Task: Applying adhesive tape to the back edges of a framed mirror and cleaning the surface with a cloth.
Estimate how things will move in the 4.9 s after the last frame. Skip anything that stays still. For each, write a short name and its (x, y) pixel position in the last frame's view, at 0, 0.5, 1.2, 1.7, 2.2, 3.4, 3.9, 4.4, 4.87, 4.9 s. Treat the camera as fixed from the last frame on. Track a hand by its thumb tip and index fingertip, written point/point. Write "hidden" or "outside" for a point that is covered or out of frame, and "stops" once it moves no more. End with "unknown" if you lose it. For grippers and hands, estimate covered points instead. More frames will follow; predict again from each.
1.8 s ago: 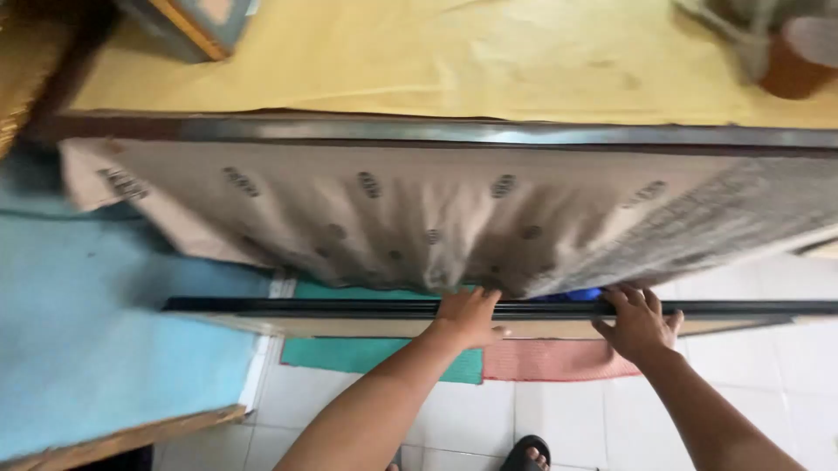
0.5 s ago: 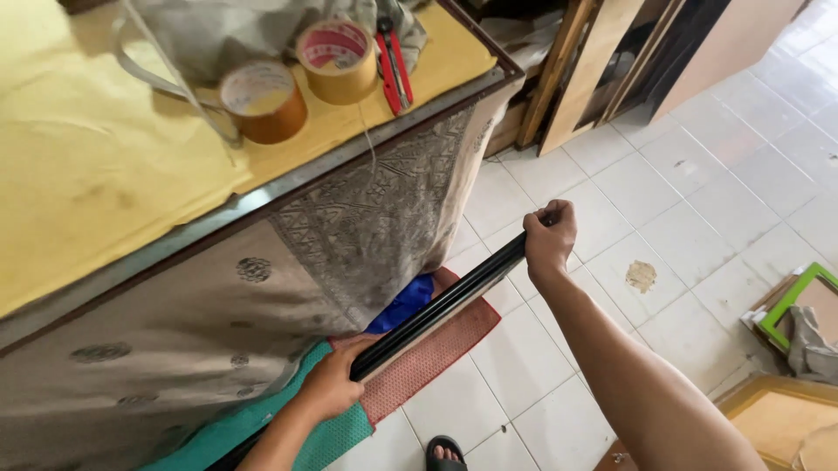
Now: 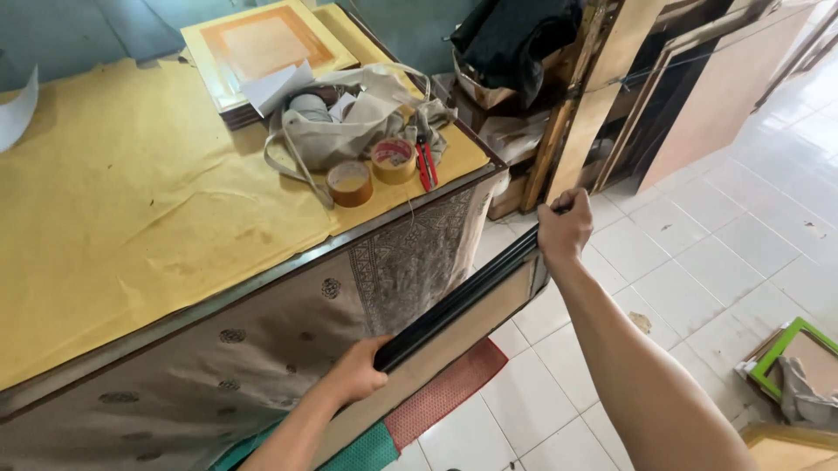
large dark-framed mirror: (380, 386) (460, 321) (451, 316) (171, 443) outside outside outside outside outside outside
left hand: (381, 375)/(408, 349) (420, 318)/(435, 264) (385, 301)/(386, 255) outside unknown
right hand: (547, 212)/(560, 208) outside outside outside outside outside outside outside (167, 101)/(237, 94) (174, 114)/(227, 110)

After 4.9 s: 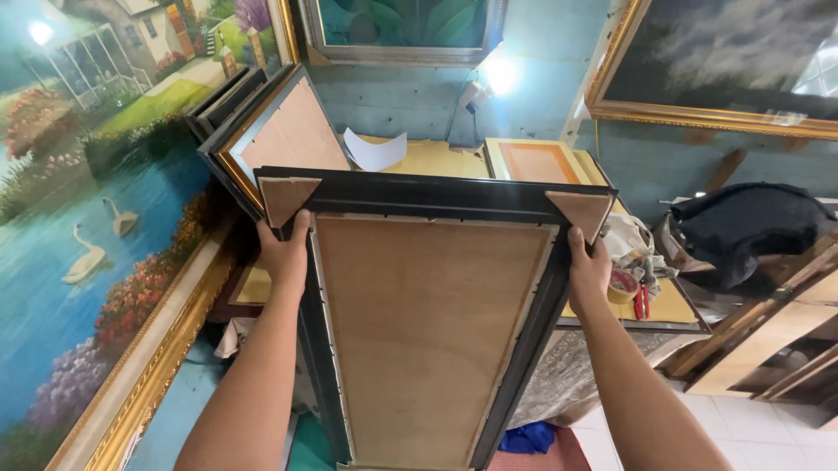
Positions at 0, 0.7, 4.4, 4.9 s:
large dark-framed mirror: (422, 340) (448, 343) (431, 322) (431, 322)
left hand: (309, 207)/(262, 219) (345, 211)/(300, 218) unknown
right hand: (574, 228)/(583, 230) (606, 235)/(615, 237) unknown

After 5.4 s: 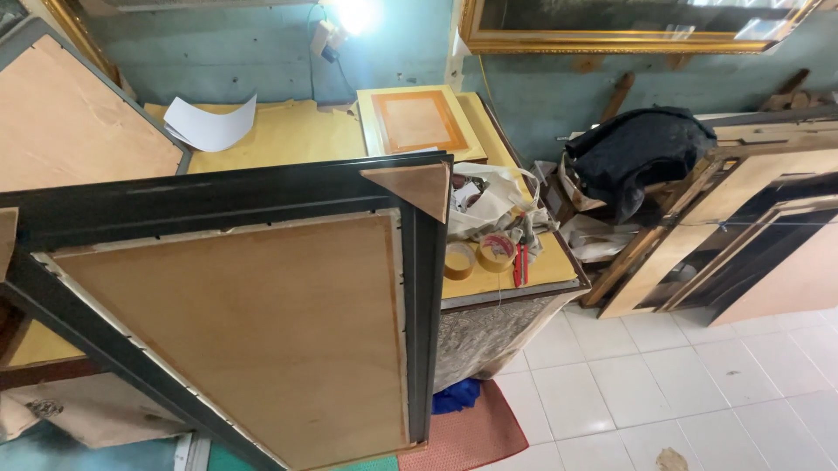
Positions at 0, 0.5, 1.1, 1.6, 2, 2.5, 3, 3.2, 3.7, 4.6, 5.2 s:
large dark-framed mirror: (268, 334) (268, 334) (268, 334) (268, 334) (268, 334) (268, 334) (268, 334) (268, 334) (314, 336) (321, 439) outside
brown packing tape roll: (457, 259) (457, 259) (471, 246) (548, 241) (524, 233) (468, 260) (430, 256) (425, 254) (331, 240) (290, 432) hidden

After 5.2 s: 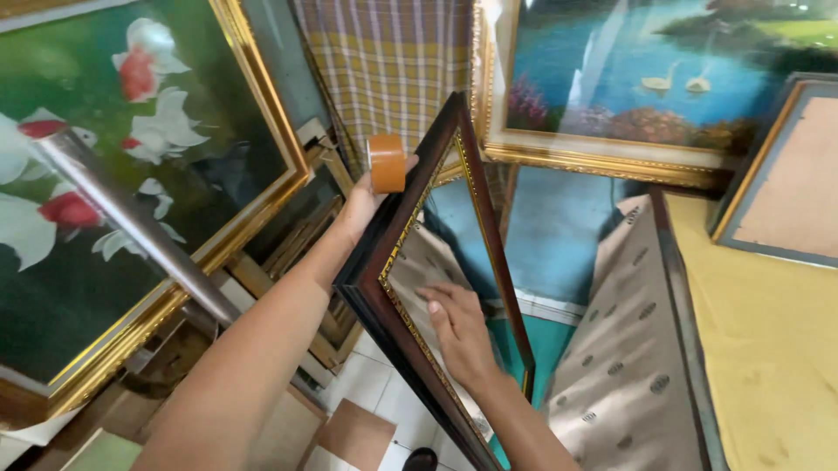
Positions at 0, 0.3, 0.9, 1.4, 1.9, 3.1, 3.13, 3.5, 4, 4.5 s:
large dark-framed mirror: (452, 288) (437, 286) (520, 303) (663, 346) (677, 348) stops
brown packing tape roll: (385, 162) (368, 163) (548, 175) outside outside (764, 388) (766, 390) (768, 388) (780, 353) (780, 327)
left hand: (380, 161)/(408, 157) (361, 161)/(389, 156) (529, 168)/(539, 142) outside outside (767, 409)/(789, 361) (771, 416)/(797, 366) (760, 406)/(812, 382) (755, 368)/(813, 348) (739, 330)/(802, 329)
right hand: (437, 300)/(419, 289) (390, 300)/(375, 273) (588, 321)/(547, 301) outside outside (825, 407)/(812, 418) (821, 402)/(804, 414) (794, 392)/(828, 393) (778, 379)/(815, 383) (757, 353)/(783, 367)

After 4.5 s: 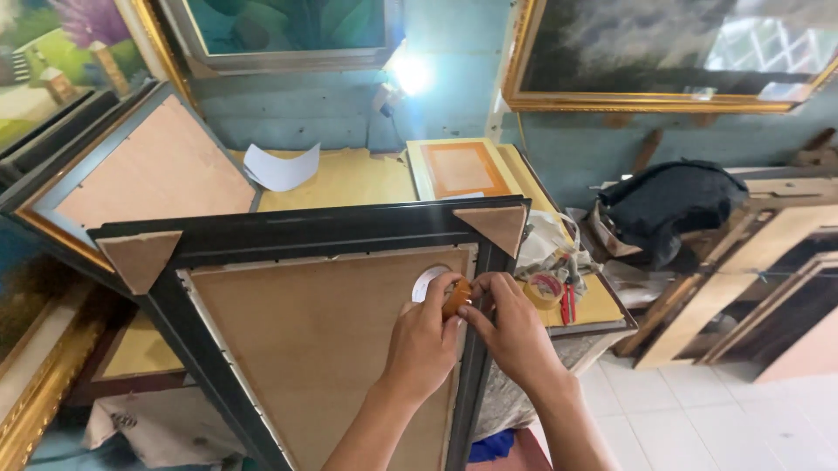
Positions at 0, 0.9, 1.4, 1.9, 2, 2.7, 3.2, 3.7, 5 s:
brown packing tape roll: (445, 293) (479, 284) (475, 290) (474, 286) (476, 293) (370, 287) (365, 276) (370, 267) (374, 263)
left hand: (457, 319)/(459, 281) (494, 313)/(491, 274) (492, 316)/(490, 275) (488, 308)/(481, 274) (495, 323)/(472, 278) (391, 300)/(378, 272) (382, 282)/(372, 260) (384, 277)/(372, 251) (381, 273)/(375, 246)
right hand: (466, 310)/(476, 297) (507, 300)/(523, 258) (508, 295)/(523, 279) (499, 282)/(497, 289) (498, 280)/(496, 289) (499, 259)/(499, 265) (487, 249)/(490, 253) (489, 245)/(490, 253) (472, 238)/(499, 238)

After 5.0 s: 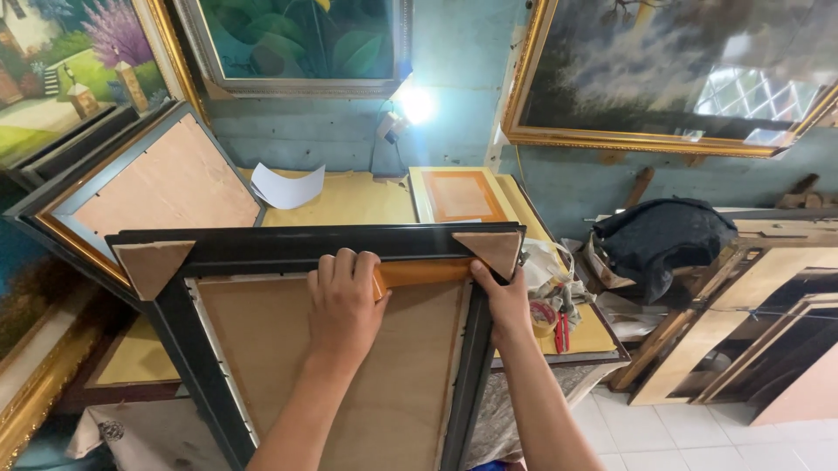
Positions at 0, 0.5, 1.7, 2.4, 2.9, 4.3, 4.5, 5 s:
large dark-framed mirror: (338, 386) (338, 388) (342, 388) (341, 387) (341, 387) (318, 387) (324, 382) (323, 391)
brown packing tape roll: (373, 281) (373, 281) (375, 283) (380, 284) (394, 295) (372, 293) (373, 294) (337, 297)
red utility knife: (562, 330) (562, 330) (562, 330) (562, 325) (562, 323) (481, 271) (524, 284) (490, 268)
left hand: (379, 292)/(376, 266) (379, 291)/(374, 265) (380, 294)/(376, 265) (388, 295)/(386, 268) (405, 302)/(404, 279) (384, 305)/(391, 280) (385, 301)/(392, 277) (337, 302)/(345, 285)
right hand: (468, 262)/(495, 263) (479, 264)/(493, 263) (487, 265)/(498, 271) (544, 316)/(546, 315) (572, 322)/(568, 331) (444, 260)/(488, 281) (481, 261)/(519, 284) (452, 255)/(490, 271)

